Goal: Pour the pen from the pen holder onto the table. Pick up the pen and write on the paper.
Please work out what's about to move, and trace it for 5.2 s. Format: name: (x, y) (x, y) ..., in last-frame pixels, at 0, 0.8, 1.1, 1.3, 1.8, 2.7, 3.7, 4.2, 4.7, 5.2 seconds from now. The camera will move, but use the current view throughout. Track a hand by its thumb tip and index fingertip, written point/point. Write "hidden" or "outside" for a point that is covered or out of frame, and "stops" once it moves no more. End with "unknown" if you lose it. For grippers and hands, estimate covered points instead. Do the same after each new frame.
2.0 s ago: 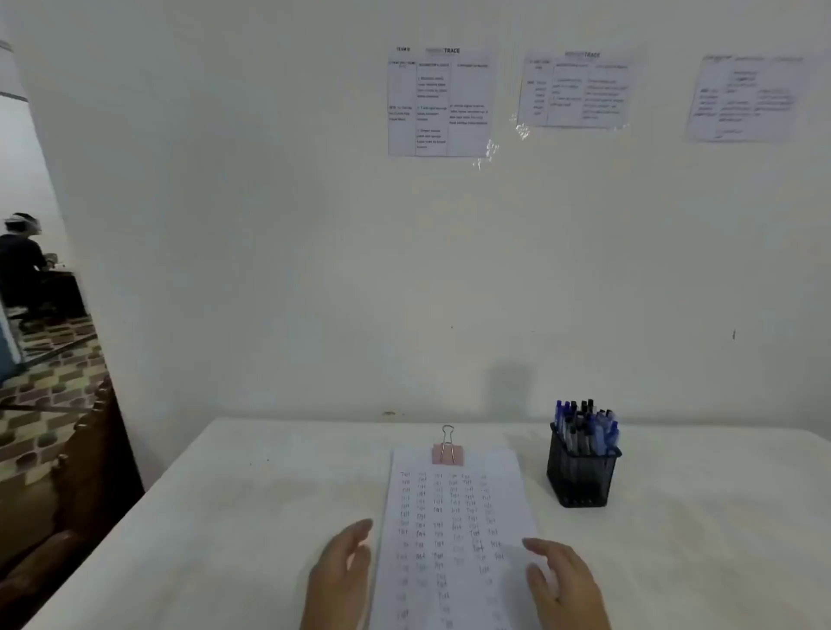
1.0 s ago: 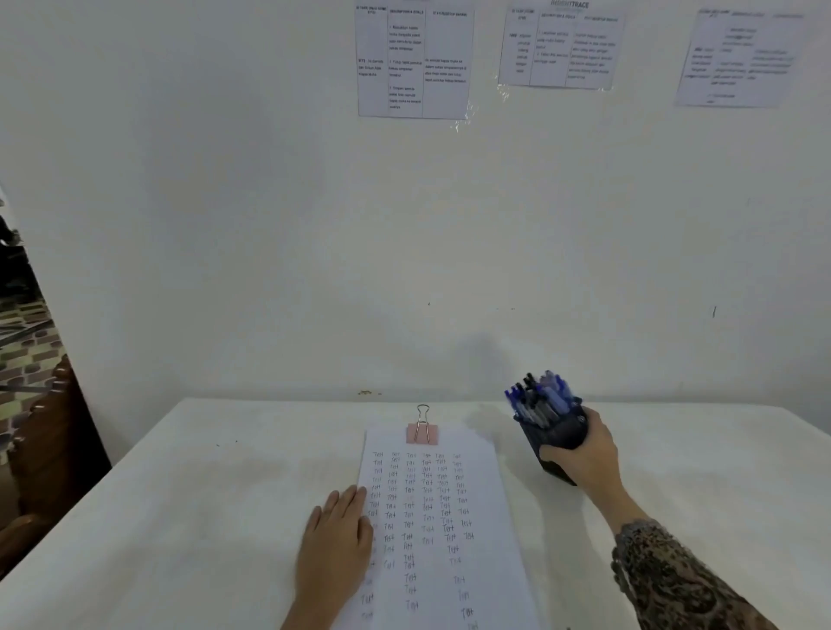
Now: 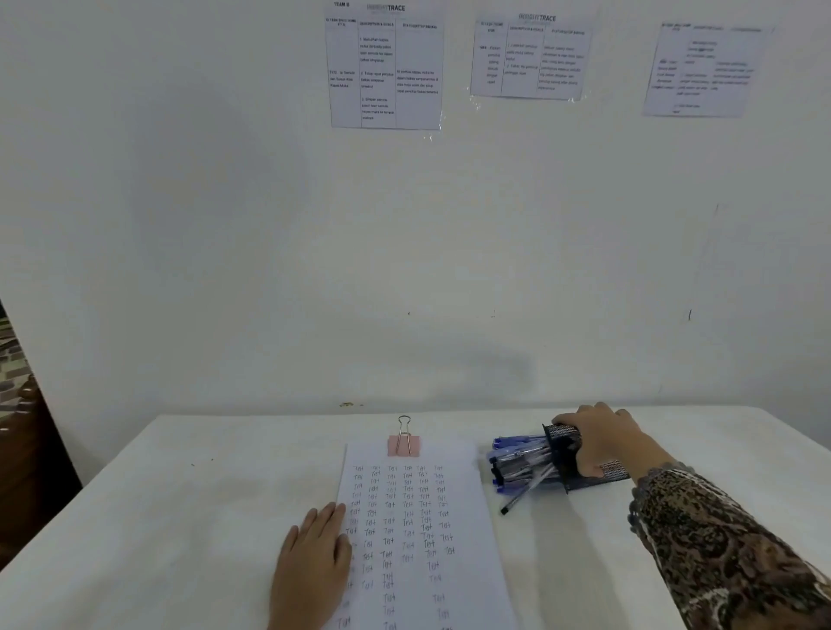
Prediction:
black mesh pen holder: (582, 456) (648, 452) (639, 460) (638, 459) (636, 466) stops
bunch of blue and black pens: (525, 464) (540, 475) stops
clear pen with black grip: hidden (567, 550) (567, 550) (567, 550) (555, 548) (509, 533) (497, 520) (500, 521) stops
right hand: (599, 472)/(555, 420) (637, 457)/(646, 413) (612, 476)/(675, 461) (602, 475)/(667, 461) (535, 568)/(540, 566) (515, 479)/(488, 479) (460, 544)/(488, 531) (464, 540)/(490, 538) (466, 538)/(491, 541) (467, 532)/(494, 540)

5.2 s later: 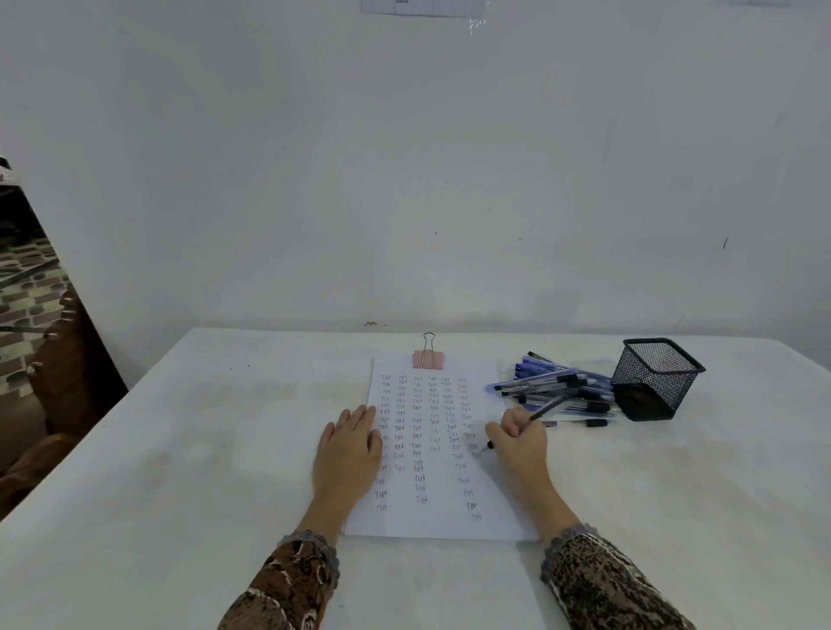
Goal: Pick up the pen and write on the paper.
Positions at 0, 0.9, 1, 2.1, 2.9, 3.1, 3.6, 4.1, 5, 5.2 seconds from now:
clear pen with black grip: (526, 421) (542, 429) (553, 428) (586, 515) stops
clear pen with black grip: hidden hidden hidden (538, 383) (522, 426) (521, 424) (521, 424) (514, 426) (519, 428) (527, 428)
right hand: (490, 429)/(516, 434) (550, 416)/(543, 412) (556, 415)/(546, 406) (557, 374)/(551, 372) (545, 399)/(495, 391) (549, 398)/(495, 403) (487, 442)/(513, 439) (481, 447)/(507, 444) (489, 446)/(510, 445) (491, 441)/(514, 443)

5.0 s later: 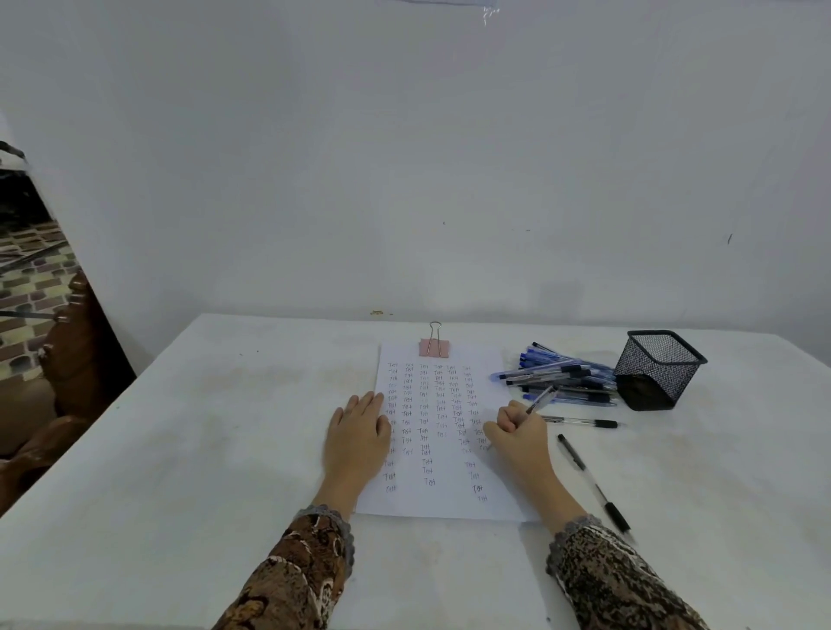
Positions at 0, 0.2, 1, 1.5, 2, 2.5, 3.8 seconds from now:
clear pen with black grip: (525, 414) (533, 414) (570, 414) (586, 467) (596, 498) stops
gray pen with black grip: (579, 421) (579, 421) (579, 421) (579, 421) (579, 421) (560, 405) (571, 368)
right hand: (495, 431)/(516, 430) (497, 427)/(520, 428) (568, 392)/(549, 399) (566, 456)/(584, 461) (580, 430)/(579, 413) (553, 418)/(550, 416) (546, 374)/(543, 369)

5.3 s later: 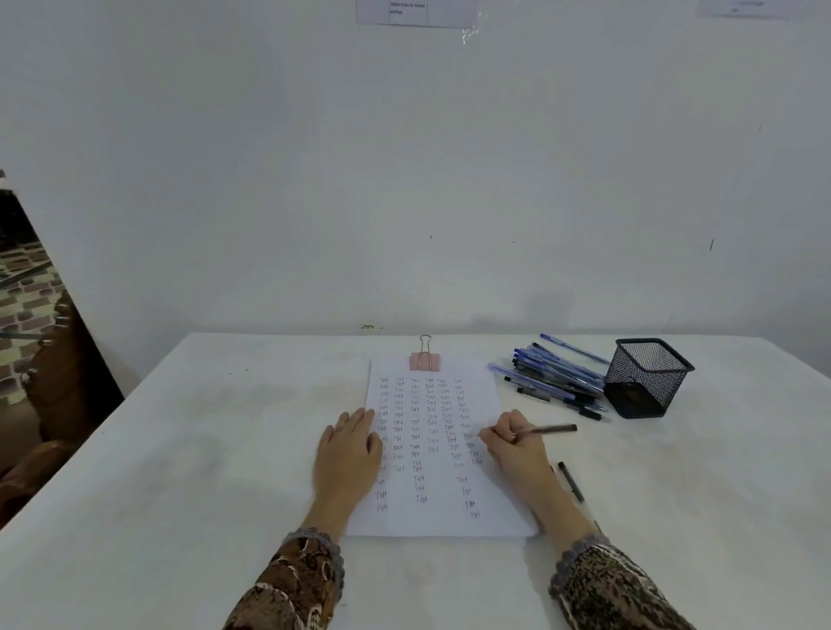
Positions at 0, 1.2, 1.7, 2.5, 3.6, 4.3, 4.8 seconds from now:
gray pen with black grip: (532, 431) (512, 429) (517, 432) (518, 433) (592, 519) (585, 506) (585, 506)
right hand: (485, 438)/(508, 439) (480, 438)/(502, 456) (484, 438)/(509, 453) (528, 415)/(510, 410) (558, 469)/(586, 476) (554, 362)/(551, 358) (551, 359)/(550, 360)

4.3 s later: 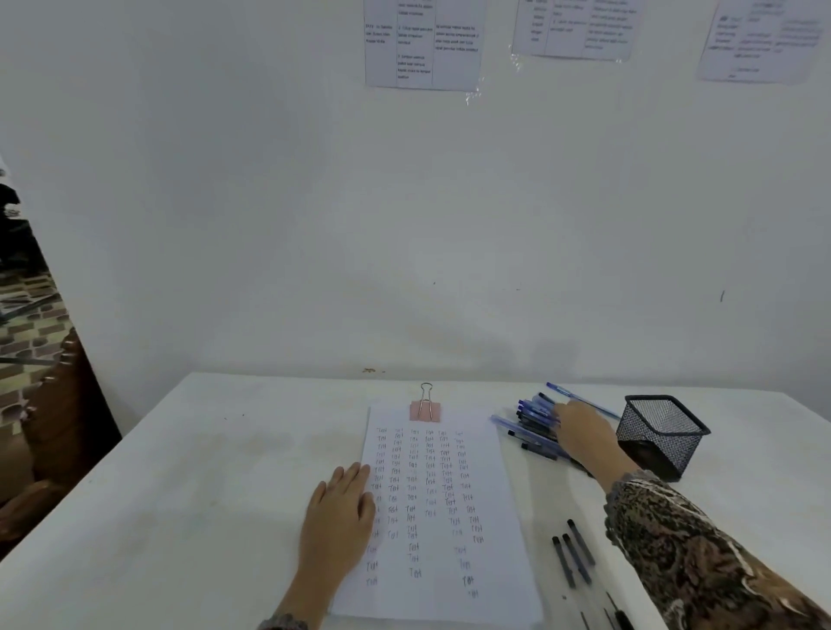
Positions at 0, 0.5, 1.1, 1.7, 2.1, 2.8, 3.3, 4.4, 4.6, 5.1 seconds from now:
blue retractable pen: hidden (543, 413) (558, 396) (519, 518) (523, 518) (515, 533) (516, 534) (518, 510) (507, 521) (549, 505)
right hand: (559, 416)/(557, 411) (556, 413)/(556, 414) (594, 360)/(560, 389) (544, 466)/(510, 452) (489, 503)/(506, 509) (487, 529)/(513, 529) (489, 528)/(516, 530) (539, 466)/(515, 481) (517, 471)/(513, 470) (548, 467)/(533, 468)

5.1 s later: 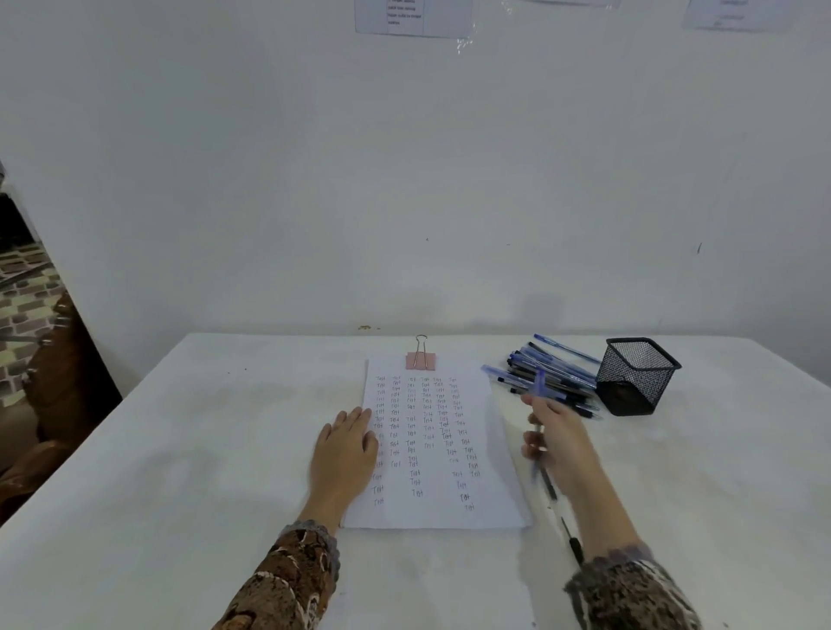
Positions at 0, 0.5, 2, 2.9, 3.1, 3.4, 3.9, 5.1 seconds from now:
blue retractable pen: (538, 418) (579, 476) (590, 492) stops
light blue stick pen: (523, 382) (523, 382) (521, 367) (428, 434) (432, 434) (482, 384) (470, 410) (518, 429)
blue pen cap: hidden hidden (488, 382) (420, 428) (404, 439) (398, 429) (410, 435) (564, 423)
left hand: (366, 427)/(365, 402) (367, 428)/(365, 402) (367, 425)/(366, 399) (421, 427)/(407, 453) (429, 432)/(393, 453) (413, 425)/(418, 425) (425, 435)/(426, 427) (358, 425)/(359, 400)
right hand: (536, 400)/(522, 403) (541, 487)/(578, 479) (555, 342)/(556, 345) (424, 427)/(427, 439) (430, 427)/(432, 435) (474, 378)/(473, 380) (464, 401)/(460, 407) (485, 433)/(491, 423)

